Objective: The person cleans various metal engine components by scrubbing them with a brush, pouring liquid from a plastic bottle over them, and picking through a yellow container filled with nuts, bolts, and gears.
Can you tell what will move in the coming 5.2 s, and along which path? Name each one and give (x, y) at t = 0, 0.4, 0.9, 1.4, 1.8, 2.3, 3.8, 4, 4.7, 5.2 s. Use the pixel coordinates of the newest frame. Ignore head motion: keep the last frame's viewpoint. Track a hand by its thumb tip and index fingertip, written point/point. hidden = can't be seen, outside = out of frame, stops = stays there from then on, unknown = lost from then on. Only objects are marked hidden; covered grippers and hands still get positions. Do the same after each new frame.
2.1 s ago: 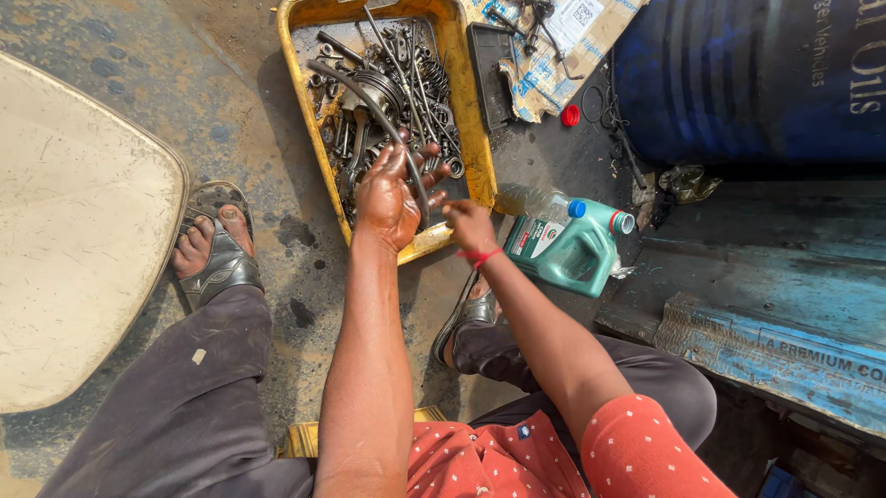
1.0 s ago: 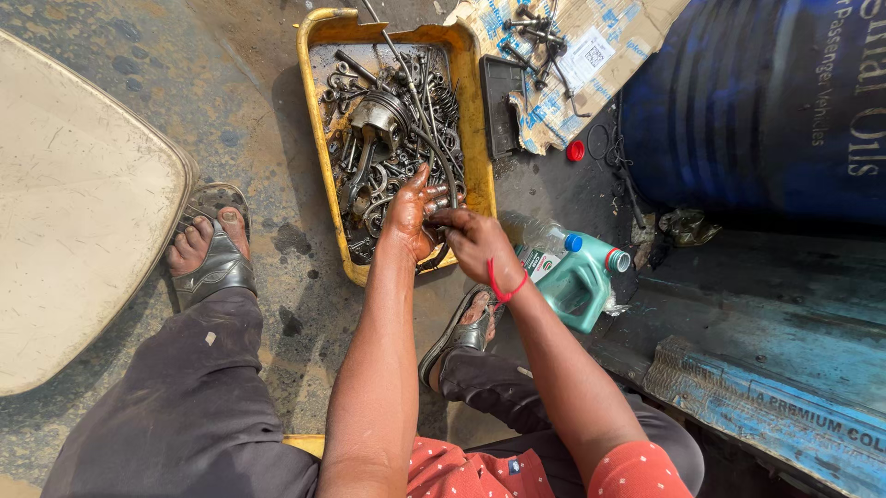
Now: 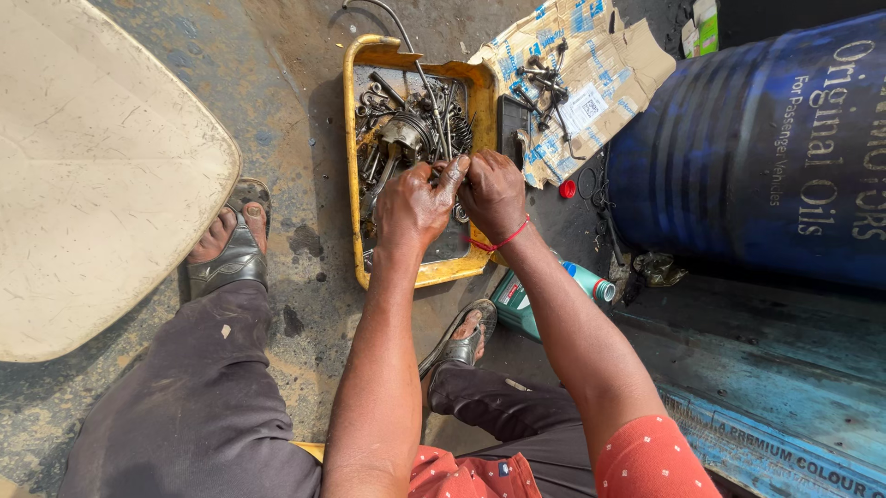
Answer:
black rubber hose with metal fitting: (446, 167) (472, 162) (477, 168) (476, 165) (482, 191) (463, 195) (524, 204) (526, 186) (529, 188) (527, 178)
clear plastic bottle with blue cap: (560, 249) (560, 249) (560, 249) (560, 249) (557, 265) (561, 245) (819, 244) stops
left hand: (465, 161)/(435, 174) (424, 151)/(428, 185) (431, 150)/(436, 181) (443, 169)/(451, 187) (481, 199)/(498, 193) (512, 208)/(521, 209) (550, 220)/(536, 191) (552, 231)/(548, 199) (548, 216)/(539, 183) (526, 191)/(549, 202)
right hand: (461, 173)/(477, 176) (512, 175)/(529, 198) (490, 207)/(504, 207) (567, 212)/(571, 218) (534, 260)/(539, 270) (574, 232)/(550, 243) (648, 233)/(686, 212) (645, 236)/(683, 212) (647, 235)/(683, 207) (644, 231)/(680, 203)

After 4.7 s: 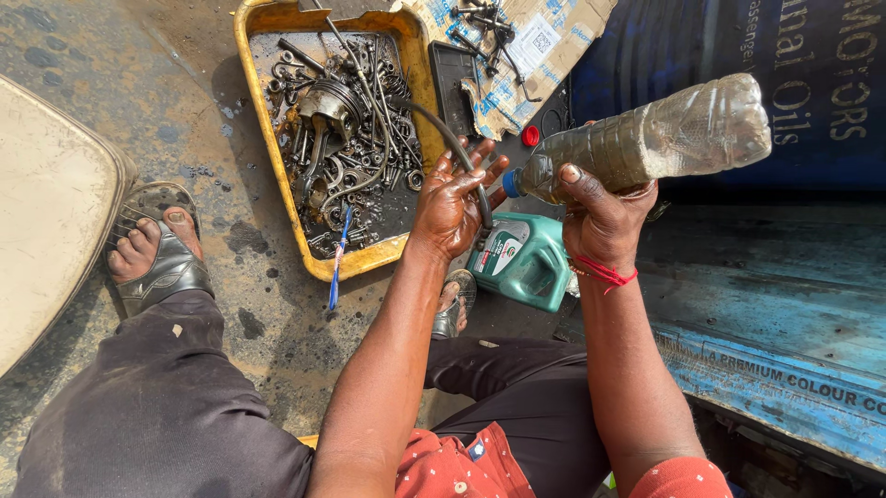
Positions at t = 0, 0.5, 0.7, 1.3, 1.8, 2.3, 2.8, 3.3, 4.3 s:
black rubber hose with metal fitting: (454, 142) (448, 133) (458, 138) (452, 121) (476, 134) (493, 170) (426, 212) (418, 186) (410, 190)
clear plastic bottle with blue cap: (642, 142) (629, 136) (638, 136) (648, 134) (690, 128) (713, 126) (714, 128) (701, 122) (668, 130)
left hand: (478, 169)/(465, 135) (449, 147)/(478, 153) (467, 156)/(474, 140) (451, 145)/(474, 171) (472, 149)/(493, 171) (503, 177)/(504, 158) (507, 174)/(514, 179) (512, 195)/(515, 183) (513, 190)/(516, 183)
right hand: (569, 170)/(605, 131) (565, 167)/(601, 127) (568, 166)/(604, 127) (564, 167)/(605, 124) (590, 156)/(630, 115) (612, 150)/(655, 112) (619, 159)/(663, 118) (615, 162)/(653, 117) (608, 165)/(645, 125)

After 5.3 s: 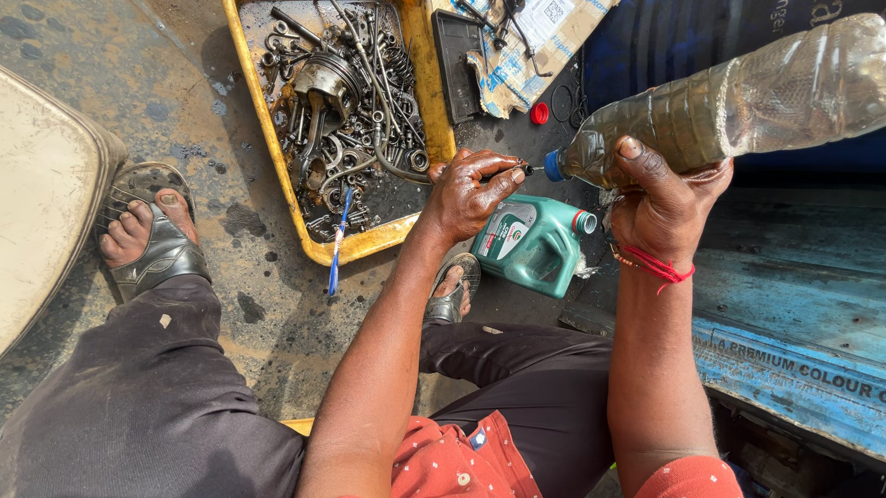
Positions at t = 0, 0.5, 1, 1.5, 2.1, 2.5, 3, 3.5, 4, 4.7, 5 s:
black rubber hose with metal fitting: (413, 177) (412, 177) (413, 179) (428, 178) (435, 190) (445, 202) (424, 175) (427, 146) (403, 149) (399, 135) (402, 139)
clear plastic bottle with blue cap: (723, 111) (722, 109) (721, 109) (693, 125) (672, 161) (654, 157) (600, 157) (588, 151) (658, 149) (682, 148) (687, 152)
left hand: (522, 174)/(519, 169) (523, 177)/(518, 172) (525, 179)/(518, 174) (390, 108)/(428, 115) (329, 114)/(365, 103) (330, 107)/(368, 96) (329, 117)/(371, 116) (441, 139)/(449, 138) (421, 152)/(424, 155) (420, 142)/(414, 134) (419, 144)/(414, 136)
right hand: (629, 145)/(670, 104) (629, 146)/(669, 106) (632, 147)/(669, 107) (649, 141)/(663, 116) (676, 147)/(660, 137) (697, 153)/(627, 131) (646, 152)/(575, 140) (628, 148)/(571, 126) (630, 160)/(634, 124) (603, 183)/(648, 133) (600, 185)/(648, 136)

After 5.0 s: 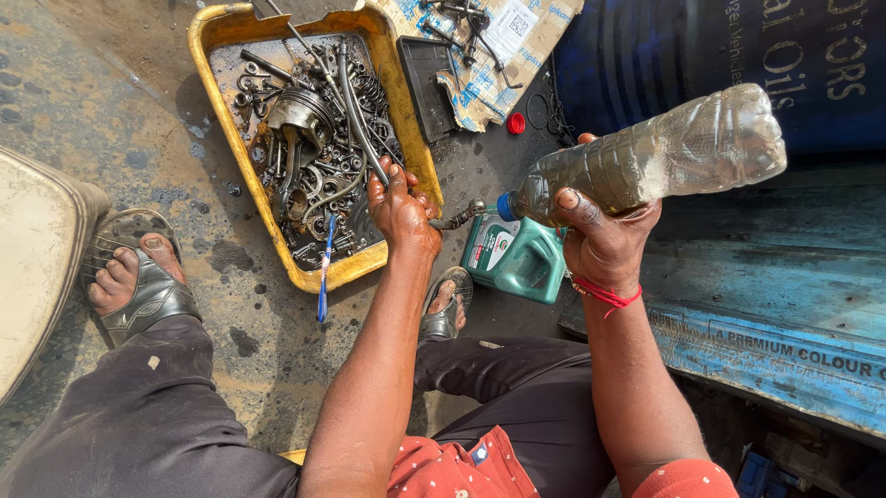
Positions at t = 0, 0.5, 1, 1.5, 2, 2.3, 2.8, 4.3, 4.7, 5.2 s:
black rubber hose with metal fitting: (377, 163) (377, 163) (377, 163) (377, 164) (406, 187) (420, 140) (494, 138) hidden hidden (479, 13)
clear plastic bottle with blue cap: (645, 156) (639, 162) (634, 160) (633, 159) (626, 156) (622, 153) (596, 163) (610, 219) (485, 209) (489, 204)
blue toothbrush: (325, 270) (325, 270) (325, 270) (325, 270) (325, 270) (325, 270) (325, 270) (353, 228) (314, 256) (305, 227)
left hand: (394, 167)/(389, 159) (394, 165)/(394, 160) (392, 164)/(396, 164) (389, 162)/(397, 169) (391, 163)/(401, 165) (427, 155)/(450, 145) (462, 185)/(467, 162) (352, 234)/(335, 216) (357, 223)/(350, 210) (339, 228)/(332, 226)
right hand: (565, 196)/(608, 144) (553, 204)/(601, 145) (549, 204)/(594, 147) (551, 203)/(596, 148) (564, 188)/(598, 140) (565, 182)/(589, 143) (629, 140)/(567, 144) (603, 175)/(573, 180) (500, 184)/(483, 198) (518, 177)/(507, 197)

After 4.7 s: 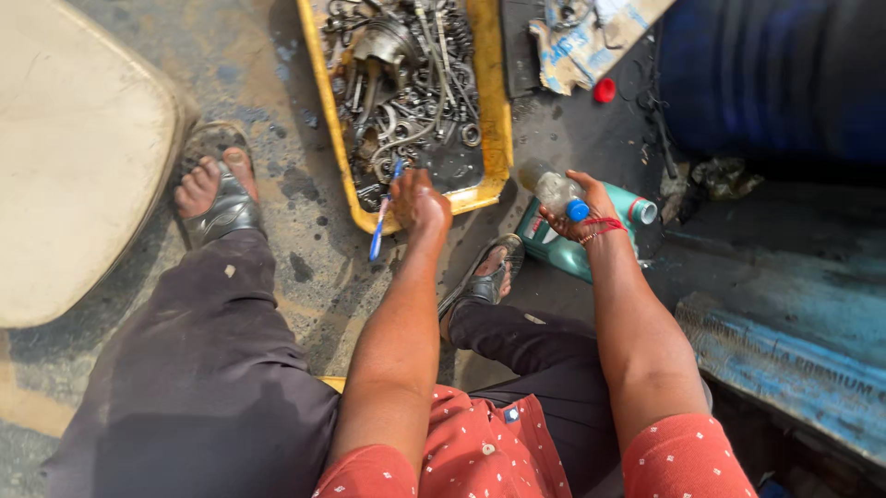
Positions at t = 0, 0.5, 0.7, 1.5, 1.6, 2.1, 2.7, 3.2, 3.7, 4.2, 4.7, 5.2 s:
clear plastic bottle with blue cap: (554, 191) (548, 183) (549, 190) (531, 177) stops
blue toothbrush: (385, 212) (378, 182) (375, 170) (362, 109) (367, 121) hidden hidden hidden (341, 150) stops
pair of thin metal push rods: hidden hidden hidden (462, 93) (461, 102) (429, 129) (404, 111) (408, 140) (421, 195) (438, 172) (495, 185) (484, 147)
left hand: (428, 188)/(423, 175) (411, 190)/(404, 188) (415, 188)/(421, 185) (398, 155)/(383, 127) (407, 156)/(389, 129) (430, 149)/(426, 139) (408, 134)/(404, 121) (419, 151)/(420, 149) (429, 194)/(428, 188) (440, 197)/(446, 188) (487, 194)/(493, 207) (455, 171)/(451, 189)
right hand: (572, 170)/(552, 183) (592, 166)/(576, 185) (581, 183)/(590, 192) (467, 146)/(482, 132) (456, 145)/(464, 147) (422, 206)/(418, 207) (432, 101)/(426, 109) (421, 197)/(419, 205) (484, 160)/(491, 162) (442, 167)/(444, 178) (526, 107)/(511, 122) (483, 127)/(474, 143)

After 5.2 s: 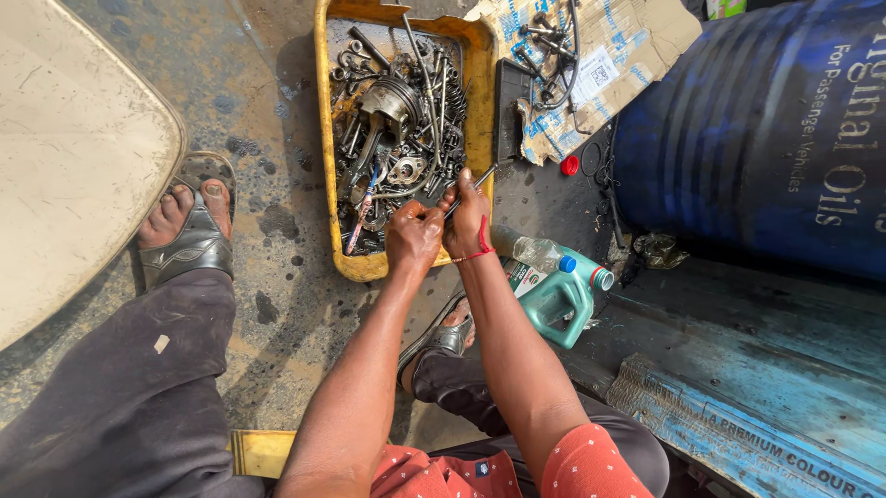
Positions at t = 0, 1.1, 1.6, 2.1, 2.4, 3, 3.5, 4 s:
pair of thin metal push rods: (468, 192) (453, 211) (435, 208) (436, 221) (425, 204) (420, 202) (436, 189) (475, 196)
left hand: (436, 212)/(429, 230) (466, 186)/(465, 191) (442, 169)/(435, 172) (437, 183)/(446, 189) (421, 167)/(423, 167) (403, 171)/(396, 180) (419, 169)/(429, 163) (450, 171)/(468, 171)
right hand: (468, 171)/(456, 184) (423, 230)/(423, 246) (414, 232)/(416, 227) (430, 211)/(421, 215) (426, 222)/(422, 210) (421, 226)/(425, 219) (433, 210)/(432, 205) (475, 221)/(479, 225)

